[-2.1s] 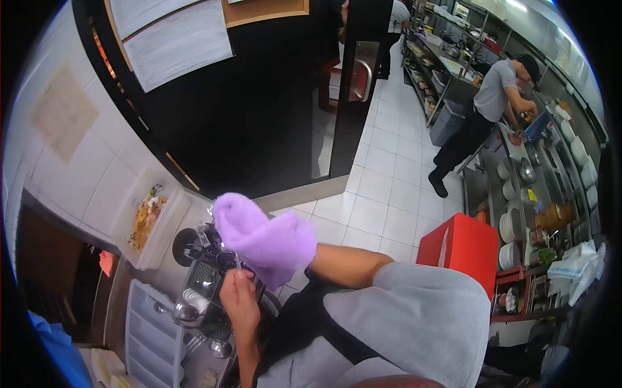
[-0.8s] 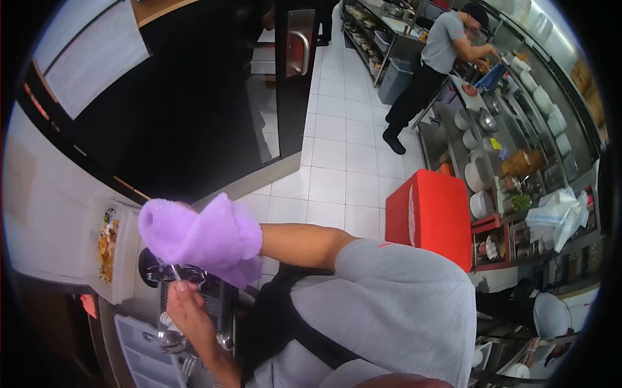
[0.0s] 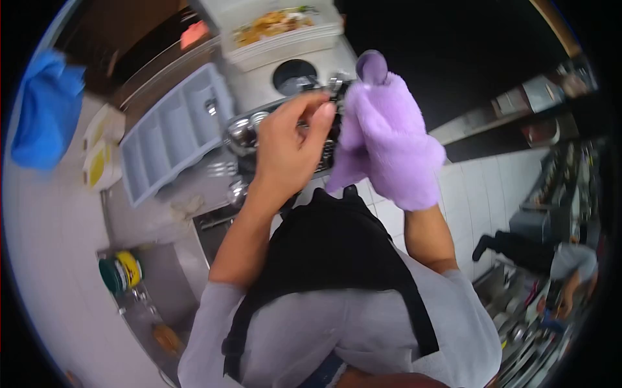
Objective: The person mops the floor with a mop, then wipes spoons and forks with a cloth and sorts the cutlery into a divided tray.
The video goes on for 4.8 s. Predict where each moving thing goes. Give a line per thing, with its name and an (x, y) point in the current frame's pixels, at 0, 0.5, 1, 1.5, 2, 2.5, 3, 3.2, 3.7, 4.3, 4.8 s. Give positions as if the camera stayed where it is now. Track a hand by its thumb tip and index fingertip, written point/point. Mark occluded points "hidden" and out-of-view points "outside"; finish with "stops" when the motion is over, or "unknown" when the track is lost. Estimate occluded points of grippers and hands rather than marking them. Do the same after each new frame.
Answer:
purple cloth: (387, 144) (302, 204) (405, 189) (414, 166) (394, 166) (388, 150) (394, 140) (382, 141) (363, 142) (351, 186) (347, 184)
metal spoon: (369, 78) (183, 84) (205, 98) (218, 107) stops
metal spoon: hidden hidden hidden (312, 128) (312, 111) (330, 146) (332, 128) (325, 134) (313, 107) (262, 129) (283, 126)
left hand: (331, 101)/(335, 105) (196, 96)/(218, 100) (229, 82)/(229, 89) (316, 128)/(316, 120) (329, 129)/(326, 111) (333, 153)/(336, 167) (331, 139)/(335, 150) (336, 146)/(339, 157) (313, 141)/(317, 147) (232, 87)/(253, 94) (293, 119)/(303, 131)
right hand: (353, 129)/(363, 96) (274, 197)/(268, 176) (392, 167)/(396, 152) (391, 132)/(384, 124) (351, 140)/(363, 111) (346, 138)/(356, 112) (357, 123)/(364, 97) (339, 112)/(349, 85) (321, 120)/(326, 94) (305, 179)/(300, 152) (303, 165)/(300, 138)

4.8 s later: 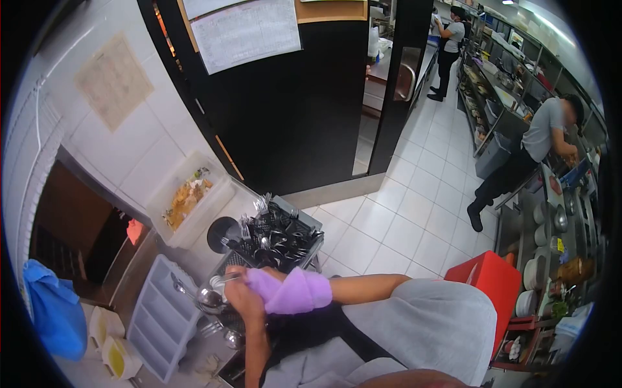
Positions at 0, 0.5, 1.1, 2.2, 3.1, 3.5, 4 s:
purple cloth: (290, 291) (351, 296) (394, 286) (405, 298) (433, 270) (447, 269) (422, 306)
metal spoon: (227, 279) (317, 283) (365, 261) (365, 261) (382, 262) (432, 253) (394, 316)
left hand: (230, 272)/(242, 275) (297, 285)/(294, 273) (340, 323)/(336, 322) (359, 264)/(357, 266) (374, 256)/(373, 254) (411, 255)/(407, 254) (375, 311)/(376, 316)
right hand: (252, 298)/(239, 282) (333, 300)/(331, 300) (386, 286)/(385, 285) (414, 303)/(422, 296) (427, 264)/(430, 259) (437, 267)/(436, 264) (408, 299)/(410, 294)

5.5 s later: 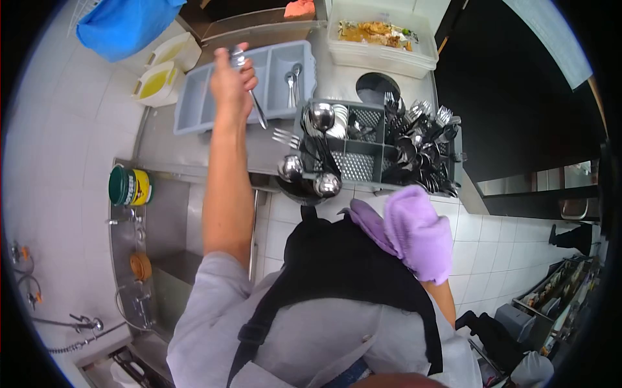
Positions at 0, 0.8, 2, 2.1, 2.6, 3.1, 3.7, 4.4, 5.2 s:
purple cloth: (410, 233) (452, 231) (451, 184) (438, 186) (449, 183) (439, 182) (402, 204) (421, 227) (441, 224)
metal spoon: hidden (405, 149) (419, 174) (417, 167) (423, 170) (419, 168) (376, 130) hidden hidden
left hand: (224, 50)/(246, 49) (410, 150)/(409, 139) (414, 181)/(403, 197) (414, 174)/(403, 189) (416, 178)/(409, 196) (411, 178)/(402, 197) (369, 105)/(379, 116) (310, 58)/(306, 48) (422, 205)/(430, 189)
right hand: (399, 228)/(410, 220) (443, 219)/(468, 207) (430, 165)/(434, 152) (422, 162)/(425, 142) (438, 154)/(441, 154) (423, 157)/(430, 155) (389, 188)/(390, 178) (412, 217)/(410, 203) (424, 214)/(432, 205)

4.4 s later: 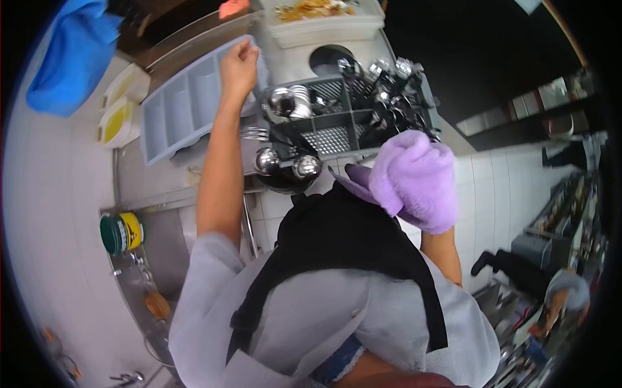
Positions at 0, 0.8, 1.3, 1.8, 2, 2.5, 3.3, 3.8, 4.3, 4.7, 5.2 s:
purple cloth: (412, 180) (432, 172) (426, 161) (424, 161) (421, 156) (410, 140) (425, 131) (450, 117) (416, 153) (398, 151) (426, 131)
metal spoon: hidden hidden hidden (385, 111) (401, 106) (384, 121) (396, 121) (410, 118) (361, 97) (318, 84) (239, 83)
left hand: (253, 49)/(247, 40) (405, 155)/(408, 137) (377, 109)/(378, 104) (378, 112)/(378, 106) (400, 108)/(401, 102) (381, 130)/(383, 136) (386, 132)/(387, 145) (396, 138)/(395, 153) (359, 98)/(363, 103) (335, 94)/(340, 96) (274, 99)/(291, 93)
right hand: (400, 173)/(394, 159) (412, 167)/(417, 156) (411, 143)/(424, 134) (406, 148)/(420, 137) (394, 131)/(400, 122) (393, 120)/(394, 119) (399, 104)/(390, 94) (434, 79)/(422, 72) (382, 141)/(371, 133) (381, 151)/(378, 135) (399, 115)/(414, 109)

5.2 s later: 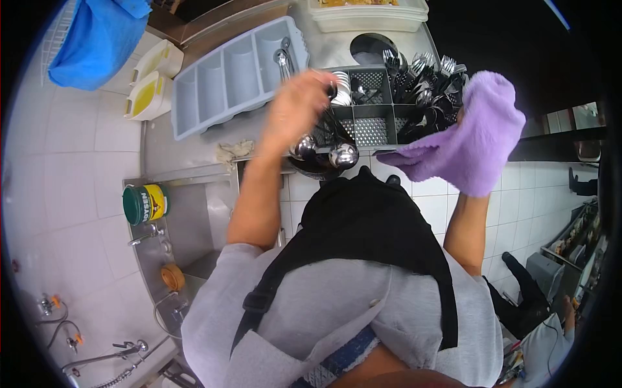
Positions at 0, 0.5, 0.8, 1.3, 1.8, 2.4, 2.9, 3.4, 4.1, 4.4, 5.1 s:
purple cloth: (468, 136) (470, 176) (481, 177) (468, 147) (460, 134) (442, 141) (430, 149) (440, 130) (485, 180) (479, 173) (461, 147)
metal spoon: hidden hidden (419, 127) (417, 109) (426, 113) (402, 82) (370, 52) (399, 119) (280, 51) stops
metal spoon: hidden hidden hidden hidden hidden hidden hidden hidden hidden (426, 99) (445, 105)
left hand: (320, 84)/(337, 80) (302, 32)/(296, 33) (426, 136)/(419, 128) (441, 134)/(440, 127) (433, 125)/(432, 133) (420, 89)/(421, 87) (379, 74)/(385, 91) (387, 135)/(386, 148) (366, 62)/(366, 57) (423, 105)/(417, 100) (431, 125)/(434, 109)
right hand: (443, 116)/(459, 112) (443, 168)/(468, 153) (456, 171)/(476, 155) (447, 138)/(459, 122) (432, 115)/(444, 104) (416, 124)/(421, 111) (426, 130)/(429, 117) (417, 98)/(418, 92) (475, 152)/(491, 148) (464, 156)/(475, 142) (447, 113)/(452, 104)

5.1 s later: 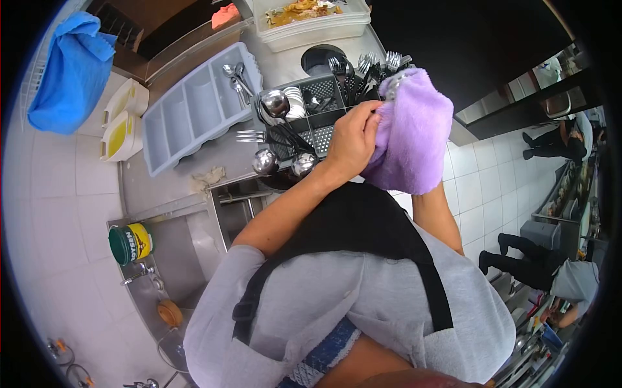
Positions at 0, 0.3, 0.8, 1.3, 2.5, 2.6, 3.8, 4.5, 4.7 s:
purple cloth: (410, 131) (403, 127) (400, 121) (410, 117) (418, 131) (410, 129) (410, 128) (444, 114) (426, 120)
metal spoon: (387, 95) (367, 97) (370, 118) (381, 117) (386, 77) (379, 78) (362, 119) (395, 114) (381, 118)
left hand: (378, 117)/(378, 102) (360, 110)/(366, 116) (370, 114)/(377, 136) (377, 123)/(378, 135) (369, 125)/(367, 138) (357, 120)/(357, 129) (353, 124)/(359, 134) (372, 139)/(369, 153) (375, 133)/(371, 147)
right hand: (389, 102)/(394, 93) (379, 117)/(382, 106) (368, 110)/(368, 102) (386, 96)/(389, 94) (405, 117)/(415, 106) (390, 108)/(398, 92) (382, 118)/(391, 102) (420, 93)/(429, 83) (414, 105)/(421, 98)

